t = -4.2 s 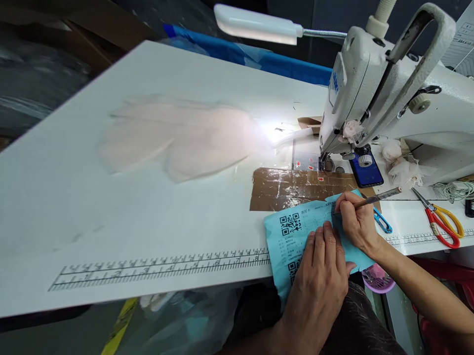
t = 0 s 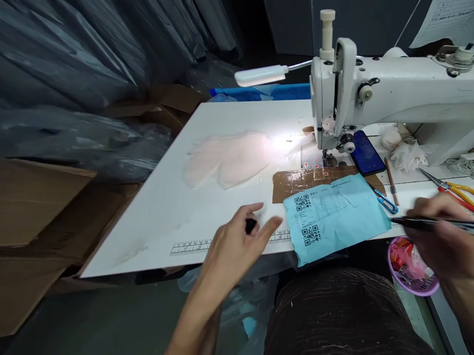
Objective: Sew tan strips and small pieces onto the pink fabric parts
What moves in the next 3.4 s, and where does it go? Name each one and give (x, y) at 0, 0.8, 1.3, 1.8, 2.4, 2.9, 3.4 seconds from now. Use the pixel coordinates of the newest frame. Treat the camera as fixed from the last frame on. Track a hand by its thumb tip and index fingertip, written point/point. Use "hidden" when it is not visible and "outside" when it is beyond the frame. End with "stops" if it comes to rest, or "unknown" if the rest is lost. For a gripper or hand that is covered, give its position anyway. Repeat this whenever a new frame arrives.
light blue paper ticket with QR codes: (333, 217) (337, 206) (337, 208) (336, 206) (336, 209) (349, 208) (349, 208)
black marker pen: hidden (377, 225) (369, 225) (372, 225) (414, 216) (393, 228) (390, 223)
black marker cap: (250, 226) (290, 200) (290, 200) (288, 200) (288, 200) (315, 211) (324, 221)
left hand: (280, 219)/(261, 205) (313, 191)/(309, 192) (314, 192)/(311, 191) (314, 191)/(311, 190) (312, 192)/(303, 190) (319, 208)/(316, 193) (335, 229)/(327, 215)

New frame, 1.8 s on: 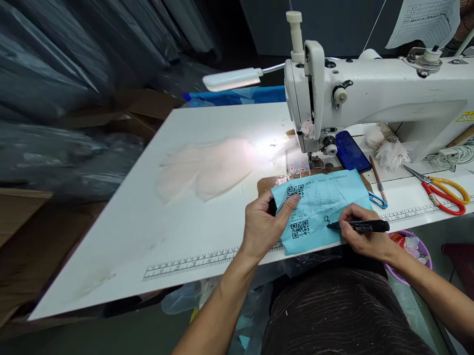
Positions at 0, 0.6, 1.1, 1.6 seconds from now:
light blue paper ticket with QR codes: (323, 209) (323, 212) (334, 211) (334, 211)
black marker pen: (360, 226) (398, 213) (378, 228) (374, 223)
black marker cap: (272, 207) (272, 207) (298, 218) (311, 226)
left hand: (299, 196)/(296, 195) (297, 197)/(288, 195) (301, 214)/(300, 199) (321, 234)/(313, 219)
right hand: (341, 222)/(342, 227) (390, 206)/(382, 214) (366, 221)/(350, 218) (362, 214)/(348, 222)

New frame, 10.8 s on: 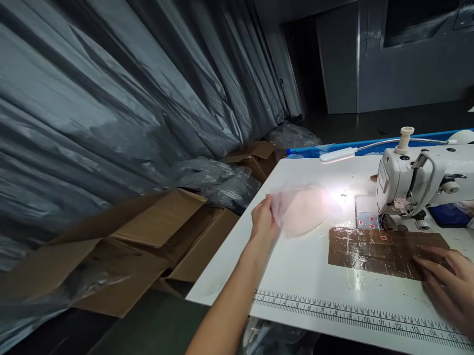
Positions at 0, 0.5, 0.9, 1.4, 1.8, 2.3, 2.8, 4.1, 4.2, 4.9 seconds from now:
sheer pink fabric piece: (284, 205) (367, 254) (366, 236) (358, 218) (361, 219) (357, 219) (362, 212) (382, 248) (379, 247) (383, 243)
left hand: (272, 191)/(277, 198) (359, 255)/(361, 261) (370, 216)/(368, 220) unknown
right hand: (426, 275)/(411, 257) (437, 268)/(420, 255) (451, 259)/(429, 249) (382, 266)/(371, 260) (389, 264)/(372, 259) (389, 260)/(373, 256) (402, 235)/(390, 232) (408, 247)/(398, 243) (400, 244)/(397, 243) (400, 221)/(403, 233)

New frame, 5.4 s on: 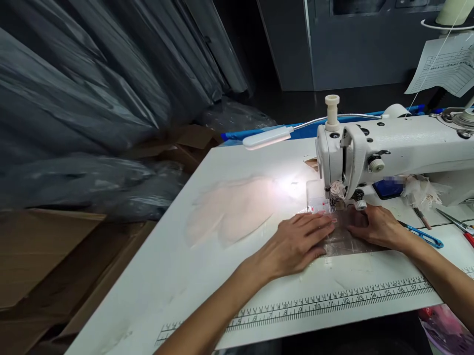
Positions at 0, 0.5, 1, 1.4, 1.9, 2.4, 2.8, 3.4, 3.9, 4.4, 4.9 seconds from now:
sheer pink fabric piece: (341, 232) (335, 225) (329, 229) (319, 233) (318, 230) (318, 231) (315, 232) (317, 233) (320, 232) (326, 230) (326, 232)
left hand: (325, 247)/(334, 228) (324, 204)/(323, 204) (313, 214)/(315, 216) (312, 228)/(308, 210) (311, 223)/(300, 205) (313, 223)/(298, 205) (312, 222)/(298, 205) (312, 224)/(299, 206) (312, 215)/(310, 211) (330, 218)/(330, 206) (328, 221)/(329, 208)
right hand: (350, 223)/(355, 218) (360, 219)/(370, 216) (332, 235)/(337, 231) (341, 233)/(329, 228) (345, 223)/(330, 219) (343, 225)/(329, 221) (345, 226)/(330, 225) (348, 234)/(332, 236) (348, 238)/(331, 239) (344, 230)/(331, 227) (345, 230)/(330, 225)

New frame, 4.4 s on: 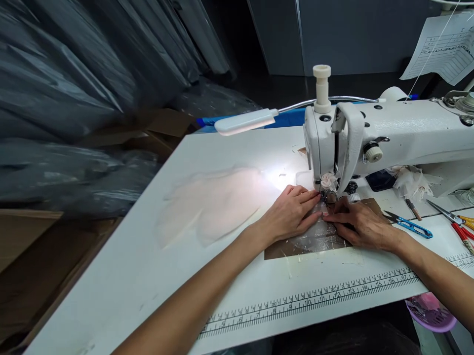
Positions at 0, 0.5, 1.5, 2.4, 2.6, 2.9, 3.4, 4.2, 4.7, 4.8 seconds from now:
sheer pink fabric piece: (317, 225) (316, 227) (317, 226) (319, 225) (318, 225) (320, 225) (322, 226) (319, 216) stops
left hand: (321, 212)/(321, 200) (319, 216)/(320, 201) (319, 218)/(323, 201) (322, 219)/(324, 202) (322, 220)/(323, 208) (324, 221)/(323, 207) (324, 223)/(323, 209) (316, 196)/(313, 193) (319, 231)/(326, 221) (321, 241)/(328, 231)
right hand: (336, 224)/(322, 221) (336, 224)/(321, 219) (337, 223)/(322, 222) (336, 225)/(323, 220) (336, 225)/(322, 221) (339, 224)/(323, 222) (337, 224)/(323, 221) (335, 219)/(322, 213) (343, 210)/(330, 205) (342, 210)/(330, 206)

